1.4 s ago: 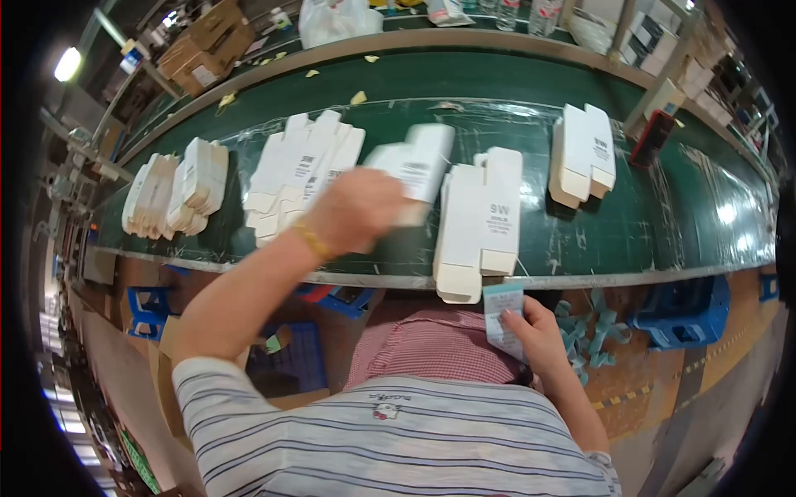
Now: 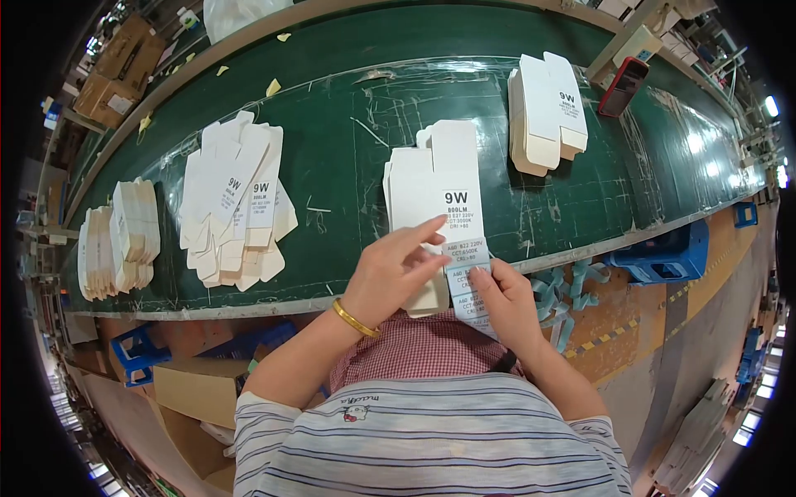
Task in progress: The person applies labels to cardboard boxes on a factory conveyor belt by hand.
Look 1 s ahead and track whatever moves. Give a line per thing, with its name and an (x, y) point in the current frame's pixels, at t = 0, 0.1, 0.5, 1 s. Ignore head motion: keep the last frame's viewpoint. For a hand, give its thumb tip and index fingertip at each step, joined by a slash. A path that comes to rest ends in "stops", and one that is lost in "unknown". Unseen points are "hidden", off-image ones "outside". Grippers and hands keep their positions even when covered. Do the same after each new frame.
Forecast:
light blue label strip: (469, 286) (468, 281) (467, 264) (466, 261)
left hand: (436, 261)/(444, 236) (423, 248)/(434, 225) (419, 249)/(441, 224) (421, 244)/(442, 219)
right hand: (473, 274)/(466, 279) (473, 259)/(461, 264) (471, 243)/(457, 248) (471, 241)/(458, 247)

